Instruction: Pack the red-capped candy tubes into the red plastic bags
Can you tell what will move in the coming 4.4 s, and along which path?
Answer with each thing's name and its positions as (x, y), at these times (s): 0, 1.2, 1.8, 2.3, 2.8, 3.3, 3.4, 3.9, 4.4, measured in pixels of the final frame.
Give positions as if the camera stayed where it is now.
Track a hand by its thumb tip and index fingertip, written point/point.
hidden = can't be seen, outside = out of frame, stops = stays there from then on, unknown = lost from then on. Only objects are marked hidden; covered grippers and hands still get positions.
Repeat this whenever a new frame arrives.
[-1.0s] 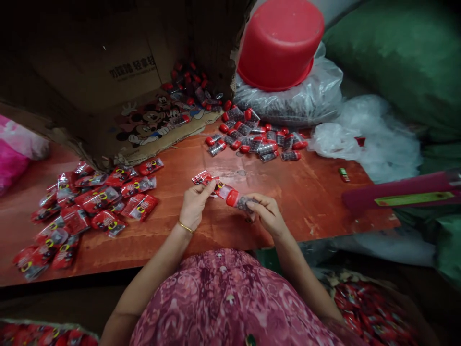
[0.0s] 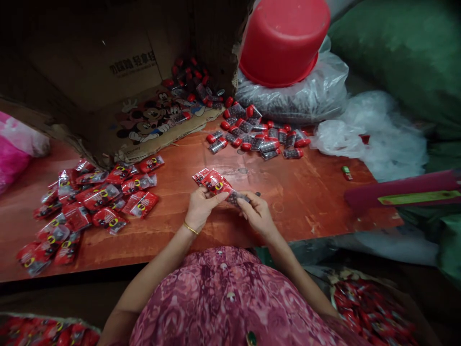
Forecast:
red-capped candy tube: (235, 198) (202, 183) hidden hidden hidden hidden hidden hidden hidden
red printed plastic bag: (217, 184) (200, 181) hidden hidden hidden hidden hidden hidden hidden
red-capped candy tube: hidden hidden hidden (249, 165) (249, 165) (249, 165) (251, 164) (250, 194) (239, 208)
red printed plastic bag: hidden hidden hidden (215, 178) (223, 179) (215, 178) (217, 177) (219, 183) (223, 192)
left hand: (230, 193)/(224, 188) (212, 183)/(214, 185) (194, 174)/(193, 170) (212, 180)/(213, 177) (217, 177)/(219, 184) (215, 177)/(214, 178) (215, 176)/(214, 178) (215, 177)/(217, 182) (220, 183)/(222, 188)
right hand: (237, 199)/(232, 198) (212, 191)/(221, 197) (245, 169)/(245, 161) (239, 182)/(236, 178) (228, 176)/(229, 189) (242, 169)/(244, 173) (247, 168)/(254, 169) (256, 192)/(252, 186) (244, 200)/(238, 197)

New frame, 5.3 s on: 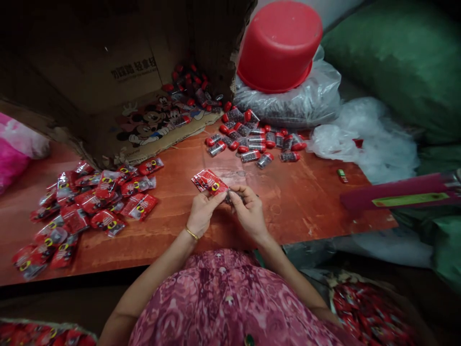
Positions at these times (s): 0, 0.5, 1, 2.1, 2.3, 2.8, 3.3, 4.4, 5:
red-capped candy tube: (224, 195) (211, 190) (184, 188) hidden hidden hidden hidden hidden hidden
red printed plastic bag: (214, 185) (208, 187) (184, 189) (132, 196) stops
red-capped candy tube: hidden hidden hidden (243, 174) (243, 177) (243, 177) (243, 177) (249, 169) (240, 199)
red printed plastic bag: hidden hidden hidden hidden (209, 178) (220, 180) (213, 186) (212, 184) (217, 189)
left hand: (228, 193)/(224, 190) (224, 194)/(225, 193) (196, 193)/(199, 192) (209, 182)/(208, 178) (208, 180)/(209, 179) (212, 182)/(213, 175) (216, 188)/(215, 190) (209, 184)/(209, 188) (212, 187)/(214, 192)
right hand: (230, 192)/(230, 191) (223, 191)/(227, 191) (195, 189)/(206, 194) (228, 186)/(227, 182) (227, 188)/(225, 184) (219, 180)/(216, 184) (220, 187)/(220, 198) (240, 170)/(254, 167) (241, 203)/(238, 203)

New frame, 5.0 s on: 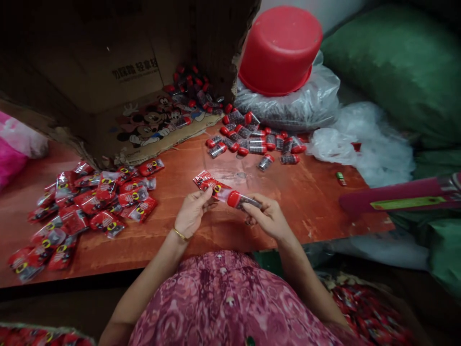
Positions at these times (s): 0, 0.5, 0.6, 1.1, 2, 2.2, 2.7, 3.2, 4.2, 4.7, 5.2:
red-capped candy tube: (243, 202) (235, 204) (233, 202) (227, 197) (212, 192) (196, 189) hidden hidden hidden hidden hidden
red printed plastic bag: (219, 191) (217, 187) (215, 185) (210, 184) (203, 187) (192, 187) (180, 188) (168, 189) stops
red-capped candy tube: hidden hidden hidden hidden hidden hidden hidden (232, 173) (245, 176) stops
left hand: (215, 189)/(216, 194) (223, 194)/(221, 191) (224, 195)/(221, 191) (224, 193)/(220, 191) (219, 191)/(222, 197) (211, 189)/(216, 193) (164, 186)/(167, 190) (171, 197)/(178, 194) (209, 185)/(211, 180) (207, 184)/(206, 178) (208, 182)/(207, 188)
right hand: (243, 205)/(240, 205) (232, 205)/(229, 205) (231, 203)/(227, 203) (226, 199)/(223, 201) (222, 199)/(220, 198) (210, 200)/(217, 202) (207, 150)/(215, 138) (228, 165)/(227, 152) (216, 186)/(218, 181) unknown

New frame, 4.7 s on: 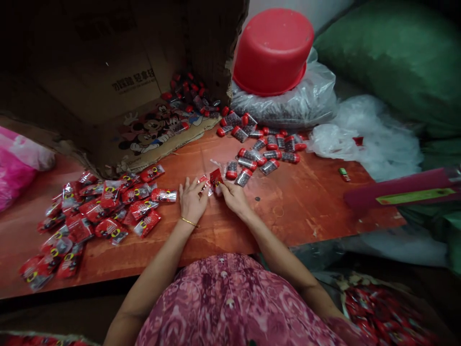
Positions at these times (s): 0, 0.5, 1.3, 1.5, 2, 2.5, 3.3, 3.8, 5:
red-capped candy tube: (244, 178) (244, 178) (244, 178) (244, 178) (244, 177) (251, 195) (241, 204) (236, 200) (229, 192)
red printed plastic bag: (216, 183) (216, 182) (216, 182) (217, 184) (220, 184) (219, 187) (222, 190) (222, 186) (229, 188)
left hand: (207, 188)/(206, 182) (208, 185)/(207, 191) (224, 188)/(222, 189) (224, 187)/(221, 191) (218, 184)/(216, 187) (216, 185)/(215, 189) (224, 191)/(223, 191) (231, 197)/(226, 194) (233, 202)/(232, 198)

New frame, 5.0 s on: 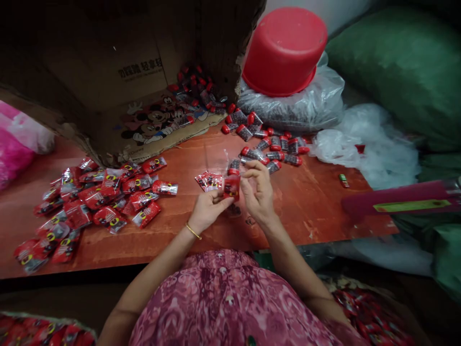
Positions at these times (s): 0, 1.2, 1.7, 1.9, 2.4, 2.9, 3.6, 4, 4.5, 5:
red-capped candy tube: (234, 166) (235, 169) (241, 176) (244, 178) (244, 178) (244, 183) (244, 191) (241, 204) (238, 209) (234, 201)
red printed plastic bag: hidden hidden (213, 179) (214, 177) (219, 183) (215, 185) (216, 184) (225, 186) (217, 190) (217, 185)
left hand: (235, 199)/(234, 195) (140, 169)/(158, 166) (216, 185)/(218, 183) (213, 180)/(215, 177) (220, 181)/(220, 189) (217, 183)/(213, 190) (214, 180)/(213, 186) (223, 186)/(223, 192) (219, 182)/(220, 189) (229, 190)/(223, 188)
right hand: (245, 181)/(241, 176) (227, 172)/(230, 165) (237, 186)/(236, 180) (229, 186)/(227, 182) (226, 183)/(226, 194) (238, 178)/(229, 175) (251, 195)/(245, 193) (249, 204)/(244, 207) (247, 208)/(241, 210) (242, 202)/(235, 201)

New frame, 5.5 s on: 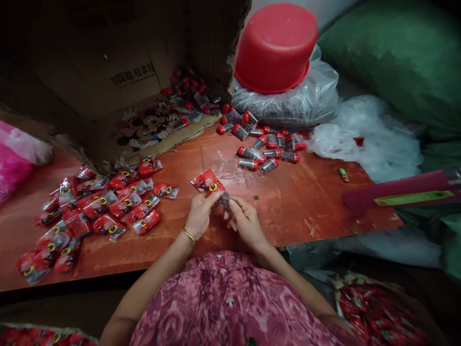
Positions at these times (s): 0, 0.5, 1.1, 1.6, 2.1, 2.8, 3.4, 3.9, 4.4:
red-capped candy tube: (220, 196) (215, 189) (188, 187) hidden hidden hidden hidden hidden hidden
red printed plastic bag: (210, 183) (209, 182) (187, 186) hidden hidden hidden hidden hidden hidden
red-capped candy tube: (249, 164) (249, 164) (249, 164) (249, 164) (249, 164) (249, 164) (249, 164) (245, 176) (244, 200)
red printed plastic bag: hidden hidden hidden hidden (204, 184) (214, 181) (221, 182) (212, 183) (215, 186)
left hand: (223, 190)/(224, 192) (221, 187)/(223, 199) (197, 184)/(199, 190) (195, 183)/(193, 178) (207, 186)/(207, 183) (210, 180)/(209, 177) (215, 186)/(217, 192) (216, 180)/(214, 186) (216, 182)/(215, 187)
right hand: (229, 202)/(222, 204) (224, 198)/(219, 200) (204, 189)/(208, 198) (242, 184)/(233, 175) (226, 190)/(221, 186) (220, 181)/(219, 192) (229, 181)/(231, 194) (235, 176)/(247, 173) (243, 202)/(239, 203)

